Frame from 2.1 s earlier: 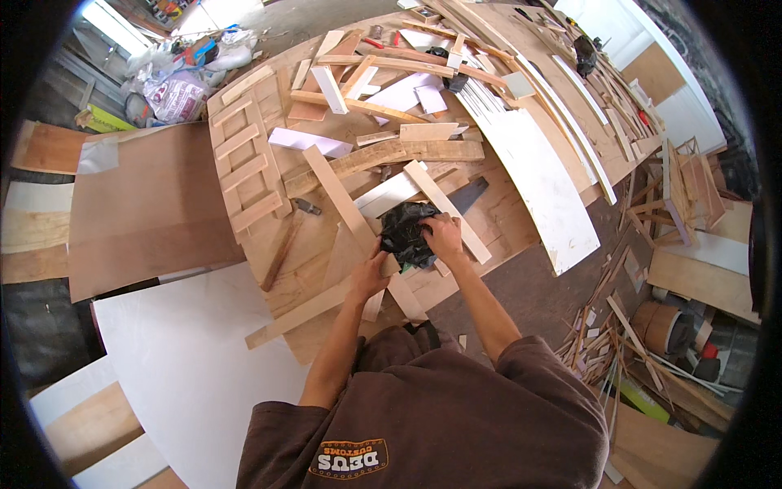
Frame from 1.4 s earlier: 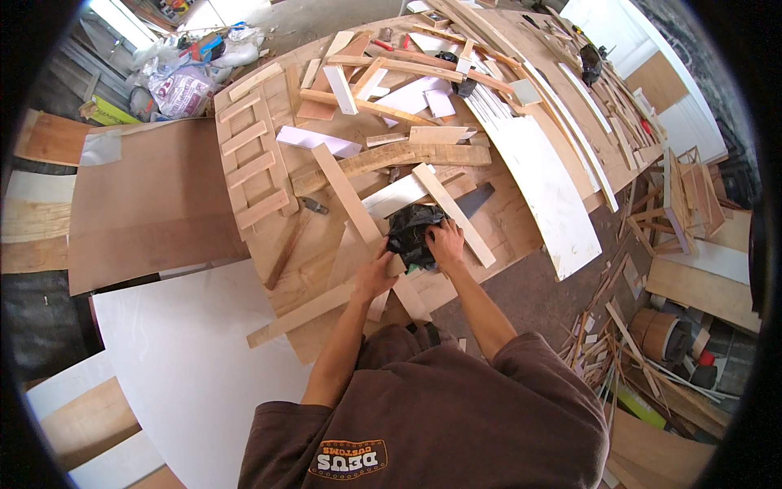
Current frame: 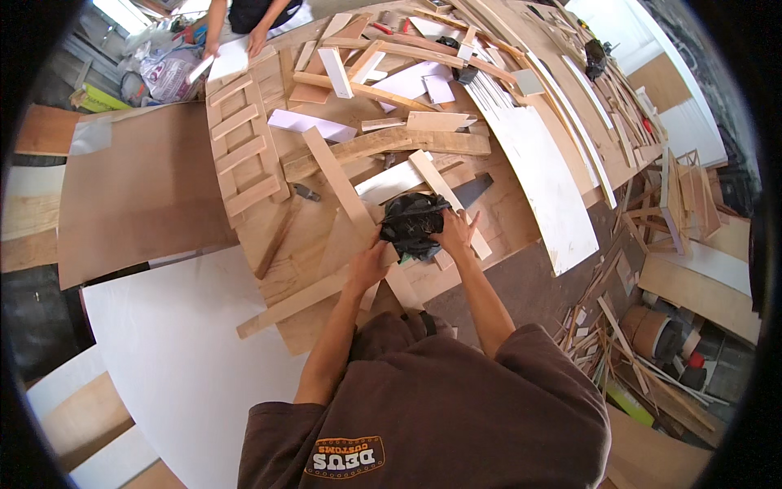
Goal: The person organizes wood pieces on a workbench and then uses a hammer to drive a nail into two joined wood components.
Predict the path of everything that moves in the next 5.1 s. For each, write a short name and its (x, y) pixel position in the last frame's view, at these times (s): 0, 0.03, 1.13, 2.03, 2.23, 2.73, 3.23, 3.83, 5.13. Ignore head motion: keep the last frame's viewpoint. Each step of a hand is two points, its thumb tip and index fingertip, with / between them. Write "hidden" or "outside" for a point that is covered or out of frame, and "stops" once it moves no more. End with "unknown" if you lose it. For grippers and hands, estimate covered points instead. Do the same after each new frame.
long flat wooden strip: (315, 293) (315, 293) (313, 293) (315, 292) (313, 293) (316, 297) (334, 293) (335, 292) (343, 293)
left hand: (391, 266)/(387, 245) (390, 266)/(387, 245) (390, 265)/(386, 242) (386, 265)/(385, 239) (381, 267)/(379, 242) (385, 276)/(384, 251) (413, 268)/(411, 241) (413, 247)/(407, 242) (432, 237)/(419, 222)
right hand: (436, 239)/(442, 218) (435, 238)/(442, 218) (435, 226)/(439, 220) (443, 222)/(441, 219) (444, 231)/(441, 224) (443, 230)/(445, 225) (452, 232)/(446, 221) (432, 222)/(424, 194) (441, 212)/(436, 195)

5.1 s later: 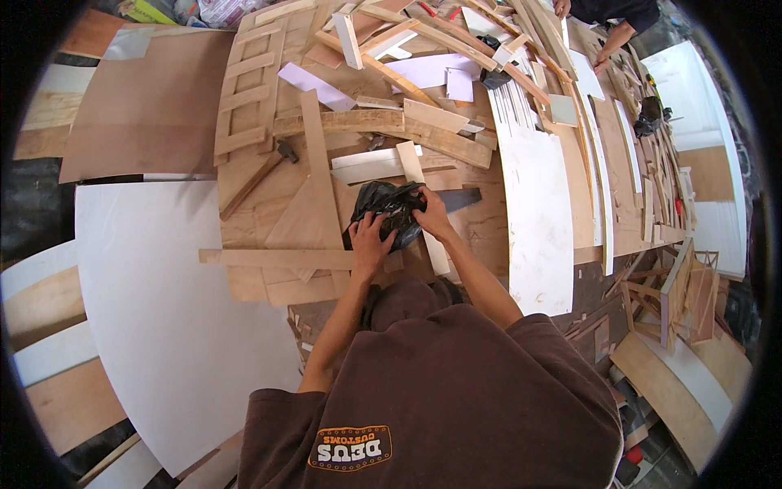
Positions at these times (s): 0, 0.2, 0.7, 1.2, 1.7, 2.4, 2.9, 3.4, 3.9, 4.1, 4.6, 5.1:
long flat wooden strip: (287, 258) (287, 258) (287, 258) (287, 258) (287, 258) (287, 258) (280, 257) (252, 262) (261, 263) (255, 263) (222, 263) (214, 262)
long flat wooden strip: (323, 187) (323, 187) (323, 187) (323, 187) (323, 187) (323, 187) (323, 187) (331, 189) (336, 171) (326, 174) (327, 167) (319, 169)
rectangular plywood panel: (301, 226) (301, 226) (301, 226) (301, 226) (301, 226) (301, 226) (301, 226) (301, 226) (301, 226) (301, 226) (306, 224) (309, 178)
left hand: (395, 233)/(386, 214) (395, 230)/(386, 212) (397, 226)/(395, 216) (401, 222)/(397, 216) (389, 220)/(385, 218) (373, 238)/(367, 227) (343, 272)/(340, 247) (325, 263)/(321, 239) (322, 271)/(320, 246) (307, 271)/(303, 247) (246, 258)/(237, 236) (242, 264)/(241, 249)
right hand: (415, 211)/(417, 191) (417, 213)/(416, 196) (416, 213)/(417, 196) (416, 214)/(416, 196) (415, 215)/(414, 199) (399, 214)/(400, 212) (409, 231)/(413, 230) (361, 286)/(363, 286) (371, 258)/(374, 257) (359, 259)/(363, 257) (312, 257)/(317, 255) (340, 266)/(346, 266)

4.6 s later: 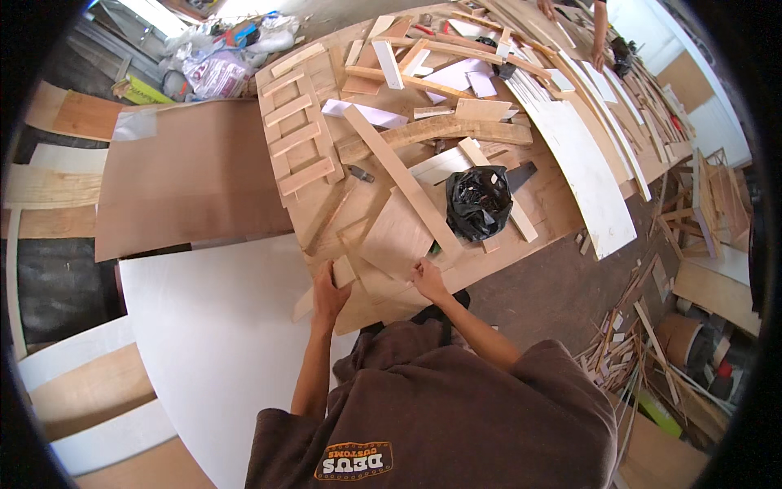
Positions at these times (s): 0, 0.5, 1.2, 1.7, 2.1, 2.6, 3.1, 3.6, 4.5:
long flat wooden strip: (323, 291) (313, 293) (363, 281) (380, 275) (375, 276) (329, 323) (325, 307) (296, 316) (286, 277)
long flat wooden strip: (403, 180) (401, 180) (372, 160) stops
rectangular plywood panel: (402, 233) (395, 189) stops
short wooden slat: (487, 240) (487, 240) (488, 240) (508, 238) (481, 241) (412, 249) (420, 249) (411, 250) (401, 266)
left hand: (351, 279)/(335, 259) (348, 286)/(343, 271) (404, 270)/(394, 246) (422, 262)/(411, 238) (416, 255)/(401, 234) (373, 283)/(352, 270) (386, 284)/(370, 269) (361, 304)/(349, 282) (377, 255)/(364, 255)
right hand: (409, 268)/(413, 265) (442, 266)/(448, 264) (475, 247)/(477, 243) (513, 255)/(514, 253) (497, 268)/(497, 268) (417, 274)/(419, 269) (430, 275)/(435, 272) (417, 288)/(418, 284) (405, 280)/(405, 277)

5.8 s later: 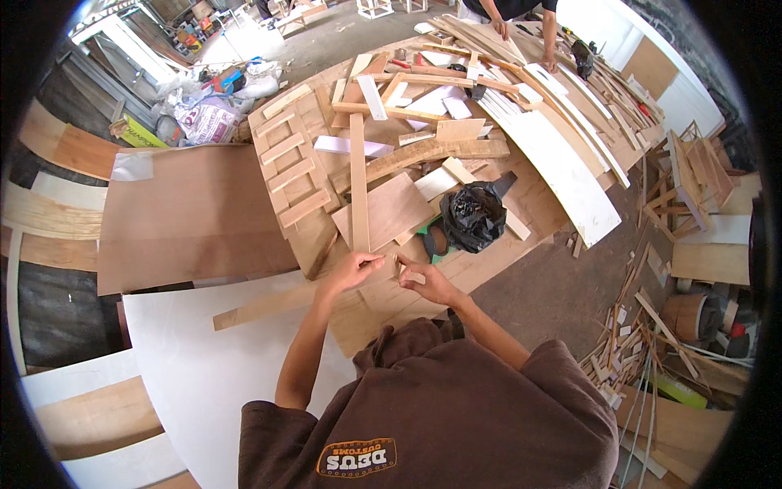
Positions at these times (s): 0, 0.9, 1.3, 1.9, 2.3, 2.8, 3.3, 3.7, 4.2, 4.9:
long flat wooden strip: (305, 292) (314, 312) (305, 302) (314, 308) (314, 305) (318, 315) (318, 319) stops
left hand: (381, 263)/(381, 257) (386, 263)/(383, 257) (386, 265)/(383, 259) (387, 265)/(387, 256) (387, 265)/(387, 257) (392, 262)/(391, 256) (393, 262)/(387, 256) (400, 260)/(392, 258) (401, 260)/(395, 259) (399, 261)/(397, 253)
right hand: (402, 288)/(403, 285) (400, 295)/(402, 291) (398, 293)/(402, 289) (395, 296)/(399, 291) (403, 294)/(402, 283) (400, 293)/(404, 280) (408, 282)/(412, 275) (422, 265)/(424, 261) (413, 257)/(409, 251) (403, 254)/(398, 240)

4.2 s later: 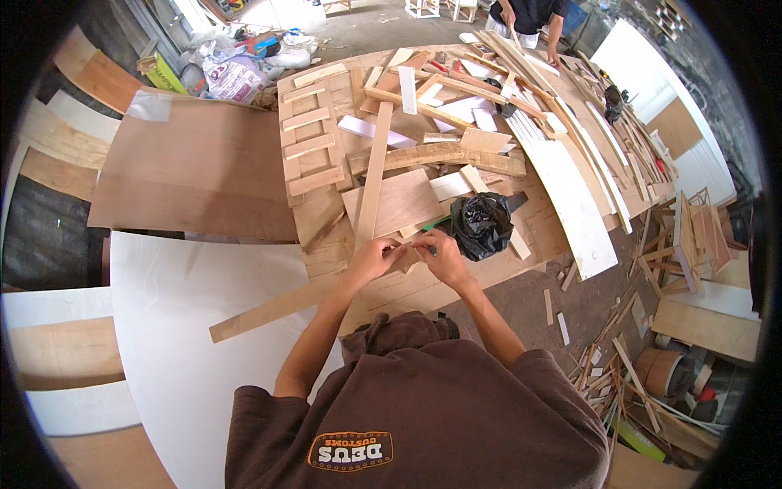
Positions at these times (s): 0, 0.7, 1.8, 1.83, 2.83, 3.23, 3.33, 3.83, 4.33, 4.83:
right hand: (418, 249)/(416, 243) (409, 245)/(407, 229) (413, 249)/(413, 242) (413, 250)/(413, 243) (411, 250)/(411, 243) (417, 248)/(416, 239) (418, 248)/(417, 238) (408, 251)/(408, 244) stops

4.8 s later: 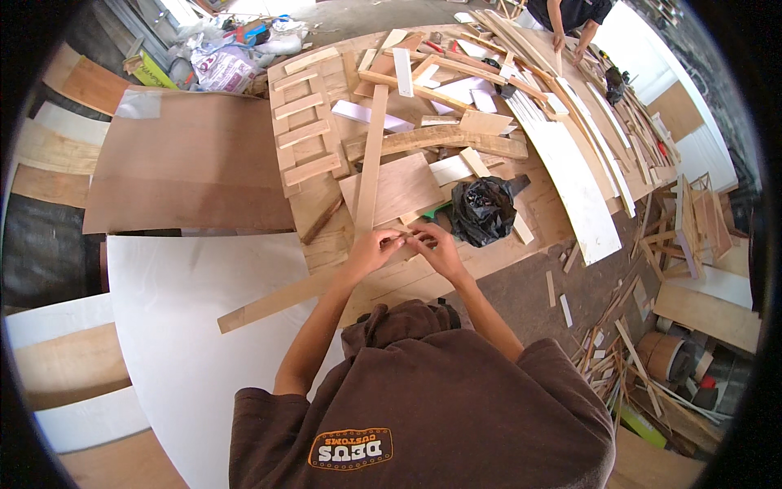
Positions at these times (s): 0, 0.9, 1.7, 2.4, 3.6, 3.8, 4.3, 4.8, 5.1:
long flat wooden strip: (315, 285) (326, 272) (331, 291) (377, 286) (378, 283) (379, 283) (369, 285) (357, 284) (356, 288)
short wooden slat: (413, 231) (432, 233) (446, 230) stops
left hand: (403, 241)/(401, 237) (404, 235)/(401, 231) (424, 276)/(425, 272) (448, 280)/(449, 264) (448, 275)/(449, 258) (449, 275)/(449, 258) (438, 280)/(431, 264) (345, 278)/(348, 277) (313, 276)/(317, 278)
right hand: (410, 242)/(411, 229) (454, 218)/(446, 222) (459, 302)/(461, 299) (469, 278)/(471, 276) (460, 260)/(461, 257) (460, 259)/(460, 258) (440, 272)/(440, 255) (364, 276)/(361, 257) (350, 255)/(352, 244)

